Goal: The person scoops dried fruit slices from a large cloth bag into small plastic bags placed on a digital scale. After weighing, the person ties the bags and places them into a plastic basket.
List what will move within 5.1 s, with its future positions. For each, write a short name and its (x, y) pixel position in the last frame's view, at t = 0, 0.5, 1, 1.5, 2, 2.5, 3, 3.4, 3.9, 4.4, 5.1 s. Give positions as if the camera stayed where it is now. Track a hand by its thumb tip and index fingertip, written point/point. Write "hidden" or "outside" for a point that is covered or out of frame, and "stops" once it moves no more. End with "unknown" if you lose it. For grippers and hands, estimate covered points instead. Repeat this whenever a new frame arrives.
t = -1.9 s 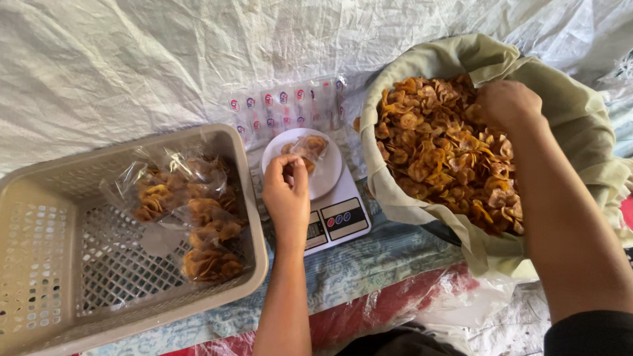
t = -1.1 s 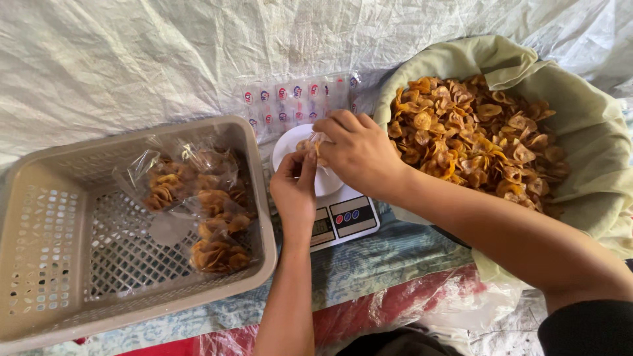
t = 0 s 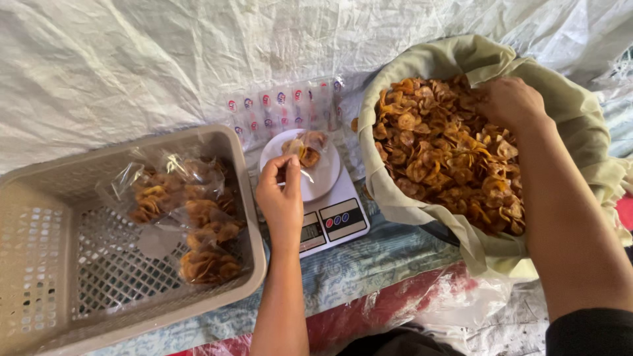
clear plastic bag of dried fruit slices: (305, 150) (308, 152) (296, 151) (298, 154) (301, 150) (301, 149) (303, 150) (299, 160) (293, 156) (296, 153) (299, 157)
dried fruit slice: hidden (425, 85) (293, 147) (304, 159) hidden hidden hidden hidden hidden hidden hidden
pinch of dried fruit slices: hidden hidden hidden hidden hidden (463, 122) (388, 140) (301, 153) (299, 156) (302, 158) (306, 166)
left hand: (294, 159)/(294, 159) (298, 161)/(296, 158) (298, 162)/(296, 161) (296, 161)/(297, 159) (299, 163)/(298, 158) (298, 162)/(296, 158) (300, 163)/(298, 160) (295, 163)/(296, 161) (290, 162)/(292, 161) (289, 165)/(288, 161) (293, 164)/(281, 155)
right hand: (474, 106)/(475, 93) (434, 92)/(437, 83) (307, 164)/(306, 152) (305, 154)/(303, 146) (441, 124)/(442, 113) (463, 143)/(459, 122) (390, 148)/(374, 126) (311, 159)/(300, 139) (316, 157)/(306, 148) (310, 144)/(308, 134) (321, 158)/(339, 150)

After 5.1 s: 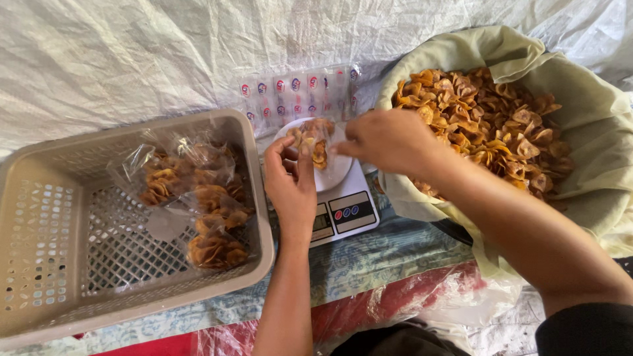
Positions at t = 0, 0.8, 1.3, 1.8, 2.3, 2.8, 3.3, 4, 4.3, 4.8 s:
clear plastic bag of dried fruit slices: (313, 144) (308, 143) (309, 147) (332, 123) (307, 145) (338, 149) (319, 146) (322, 155) (329, 168) (335, 171)
left hand: (306, 151)/(294, 141) (275, 154)/(277, 141) (284, 149)/(281, 137) (272, 153)/(271, 131) (306, 152)/(298, 131) (336, 169)/(330, 133) (323, 169)/(303, 132) (296, 153)/(307, 138) (289, 149)/(319, 137) (293, 152)/(321, 141)
right hand: (335, 146)/(353, 139) (441, 97)/(446, 93) (354, 169)/(338, 164) (339, 91)/(333, 87) (345, 138)/(337, 121) (345, 134)/(344, 120) (354, 161)/(347, 134) (359, 127)/(345, 127) (351, 154)/(342, 144) (354, 166)/(351, 151)

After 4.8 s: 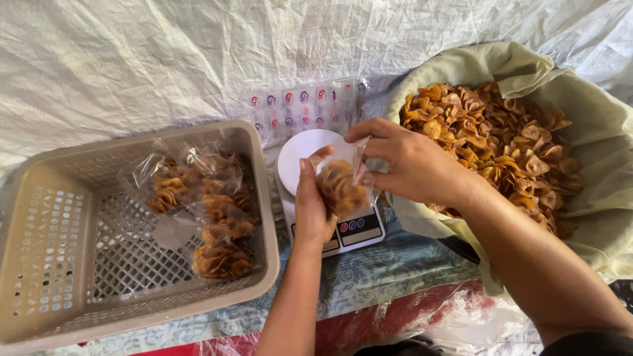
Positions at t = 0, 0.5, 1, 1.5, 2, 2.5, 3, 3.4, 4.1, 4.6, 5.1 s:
clear plastic bag of dried fruit slices: (342, 183) (347, 180) (330, 168) (334, 159) (332, 167) (330, 173) (328, 170) (320, 171) (319, 171) (311, 172) (309, 175)
left hand: (301, 162)/(329, 152) (336, 176)/(338, 145) (321, 169)/(315, 142) (339, 180)/(330, 144) (348, 188)/(340, 148) (358, 193)/(349, 155) (335, 184)/(328, 146) (330, 184)/(321, 145) (323, 187)/(314, 146) (307, 181)/(300, 143) (311, 181)/(300, 143)
right hand: (362, 180)/(359, 164) (367, 157)/(372, 159) (369, 140)/(360, 134) (353, 147)/(358, 134) (347, 187)/(337, 169) (343, 181)/(328, 160) (372, 180)/(359, 164) (360, 180)/(350, 165) (361, 181)/(353, 166) (351, 188)/(344, 172) (323, 150)/(322, 143)

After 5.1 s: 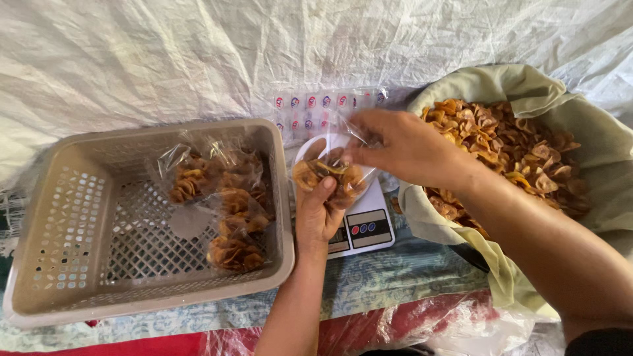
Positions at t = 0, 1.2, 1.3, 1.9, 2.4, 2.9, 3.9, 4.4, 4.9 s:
clear plastic bag of dried fruit slices: (330, 175) (181, 202) stops
small clear plastic bag: hidden hidden hidden hidden hidden hidden (361, 56) (329, 153) (353, 184)
printed pack of plastic bags: (327, 111) (327, 111) (327, 111) (306, 115) (310, 108) (321, 113) (337, 109) stops
left hand: (332, 181)/(322, 144) (307, 160)/(325, 156) (303, 163)/(323, 155) (285, 166)/(302, 162) (299, 165)/(313, 160) (314, 163)/(325, 159) (325, 171)/(324, 139) (305, 160)/(306, 148) (334, 166)/(339, 169)
right hand: (349, 151)/(346, 145) (177, 175)/(151, 164) (180, 162)/(163, 150) (344, 113)/(346, 92) (363, 94)/(356, 73) (356, 96)/(359, 93) (396, 81)/(400, 51) (364, 149)/(357, 130) (348, 171)/(343, 149)

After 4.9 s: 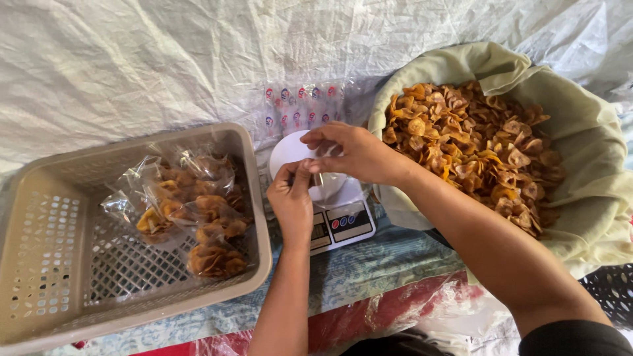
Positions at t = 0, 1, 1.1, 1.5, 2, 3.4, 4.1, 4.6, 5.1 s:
small clear plastic bag: (324, 178) (321, 170) (321, 173) (323, 172) (328, 182) (321, 177) (315, 168) (319, 163) (323, 167)
left hand: (304, 162)/(311, 165) (303, 161)/(313, 168) (311, 162)/(318, 162) (299, 159)/(303, 148) (292, 157)/(305, 171) (298, 158)/(305, 175) (287, 163)/(291, 163) (300, 161)/(296, 159) (310, 162)/(303, 162)
right hand: (316, 166)/(310, 144) (313, 152)/(309, 122) (315, 146)/(312, 116) (324, 145)/(315, 109) (318, 142)/(314, 130) (314, 153)/(315, 122) (314, 155)/(314, 149) (324, 138)/(316, 123) (331, 148)/(316, 133)

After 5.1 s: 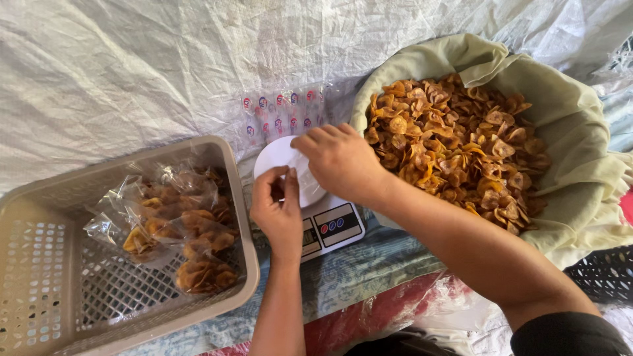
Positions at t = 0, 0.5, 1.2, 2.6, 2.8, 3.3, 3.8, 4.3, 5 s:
dried fruit slice: hidden hidden hidden (386, 103) (319, 163) (298, 164) (298, 171) stops
dried fruit slice: hidden hidden hidden hidden hidden hidden hidden (416, 130) (392, 138)
right hand: (312, 156)/(295, 142) (397, 84)/(406, 79) (399, 130)/(391, 114) (393, 103)/(390, 97) (333, 163)/(328, 155) (305, 168)/(310, 157) (435, 134)/(430, 116) (430, 126)/(433, 122) (395, 135)/(411, 129)

